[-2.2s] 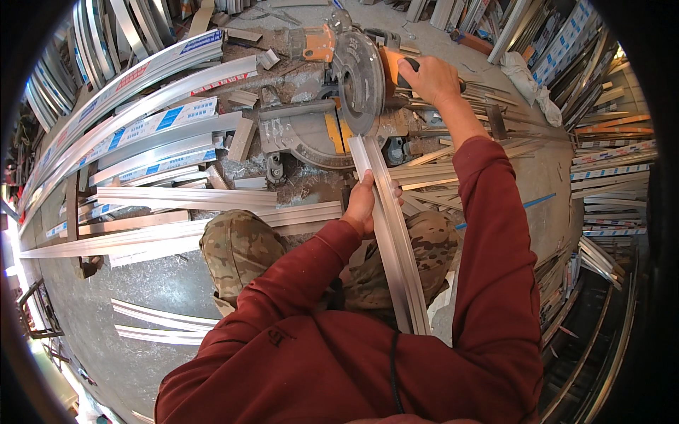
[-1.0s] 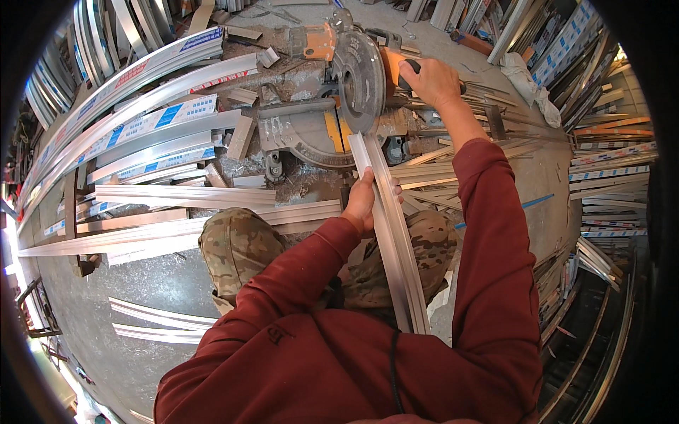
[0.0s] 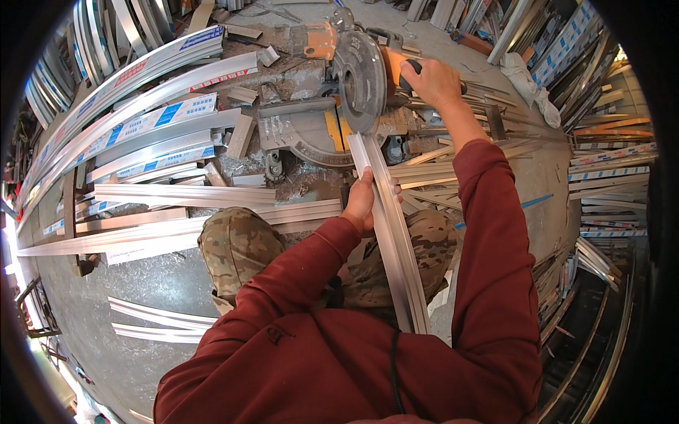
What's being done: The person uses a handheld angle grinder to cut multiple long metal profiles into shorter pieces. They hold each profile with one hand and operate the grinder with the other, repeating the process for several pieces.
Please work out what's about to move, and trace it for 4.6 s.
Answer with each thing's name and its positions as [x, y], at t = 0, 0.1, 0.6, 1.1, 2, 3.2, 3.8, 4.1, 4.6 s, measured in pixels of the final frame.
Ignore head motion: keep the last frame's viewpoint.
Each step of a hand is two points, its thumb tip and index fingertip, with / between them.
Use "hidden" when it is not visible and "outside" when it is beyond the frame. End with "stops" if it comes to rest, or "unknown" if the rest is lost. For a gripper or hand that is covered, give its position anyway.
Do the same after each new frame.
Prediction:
orange and grey miter saw head: [362, 78] [361, 78] [362, 78] [364, 80] [363, 78] [363, 79] [363, 79] [363, 78] [364, 61]
right hand: [402, 65]/[415, 73] [400, 65]/[414, 74] [401, 64]/[416, 74] [403, 68]/[417, 76] [402, 64]/[417, 74] [402, 67]/[416, 77] [403, 67]/[416, 76] [403, 64]/[418, 75] [426, 34]/[434, 35]

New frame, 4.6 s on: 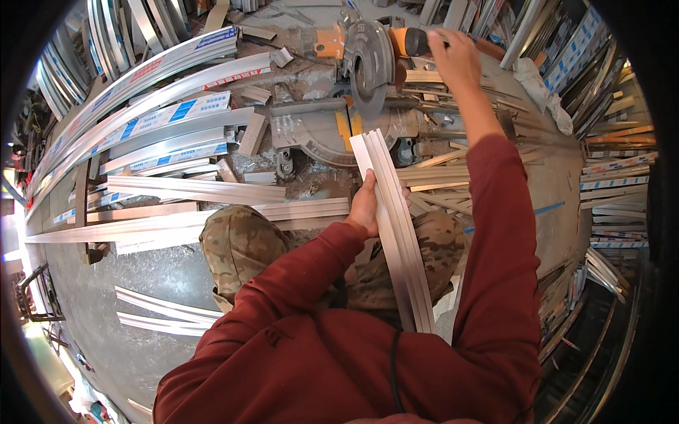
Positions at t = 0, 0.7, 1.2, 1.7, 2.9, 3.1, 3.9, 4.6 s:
orange and grey miter saw head: [370, 61] [357, 43] [357, 43] [357, 43] [368, 75] stops
silver grooved aluminium profile: [398, 231] [561, 196] [489, 208] [401, 222] [398, 240] stops
left hand: [369, 169]/[403, 183] [412, 175]/[439, 182] [369, 164]/[391, 162] [342, 153]/[369, 153] [385, 180]/[395, 184] [383, 179]/[398, 186] [382, 176]/[394, 181] [382, 173]/[391, 178]
right hand: [428, 33]/[438, 35] [545, 232]/[549, 237] [548, 243]/[541, 231] [527, 197]/[504, 205] [405, 60]/[421, 73] [407, 58]/[423, 69] [407, 62]/[421, 71] [409, 65]/[423, 74]

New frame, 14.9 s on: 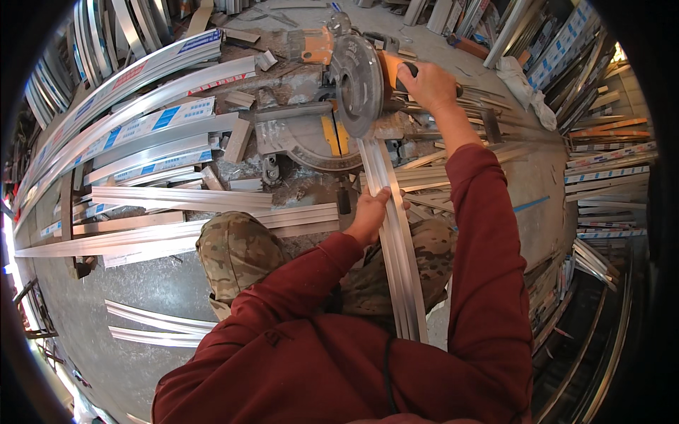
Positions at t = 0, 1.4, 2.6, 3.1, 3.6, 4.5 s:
orange and grey miter saw head: [359, 83] [350, 50] stops
silver grooved aluminium profile: [398, 242] [167, 300] hidden [149, 324] stops
silver grooved aluminium profile: [436, 175] hidden [419, 182] [539, 171] [561, 255] [385, 229]
left hand: [388, 187]/[389, 184] [167, 309]/[169, 307] [138, 234]/[133, 220] [233, 199]/[226, 179] [506, 318]/[521, 252] [353, 170]/[380, 177]
right hand: [398, 66]/[413, 76] [209, 322]/[188, 307] [391, 185]/[390, 184] [555, 184]/[561, 181] [568, 275]/[575, 269] [388, 6]/outside

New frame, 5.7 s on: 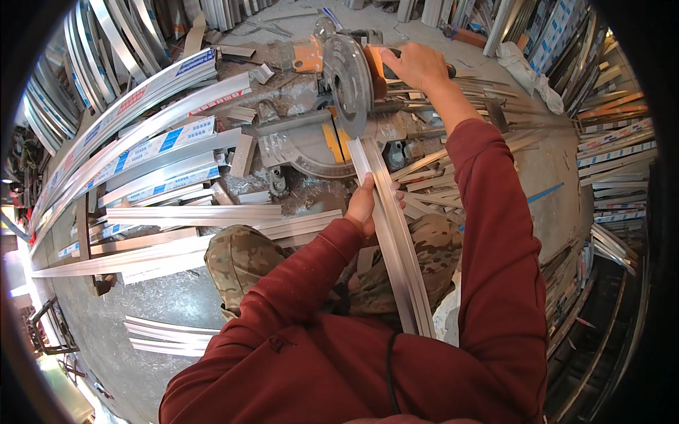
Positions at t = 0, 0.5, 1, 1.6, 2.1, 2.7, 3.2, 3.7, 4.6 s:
left hand: [365, 173]/[395, 184] [364, 171]/[394, 181] [364, 165]/[394, 177] [385, 187]/[395, 190] stops
right hand: [382, 52]/[405, 66] [382, 52]/[405, 65] [383, 56]/[406, 69] [386, 59]/[404, 68] [386, 63]/[406, 71] [387, 66]/[405, 72] [385, 60]/[408, 71] [385, 62]/[407, 71] [389, 65]/[406, 72]

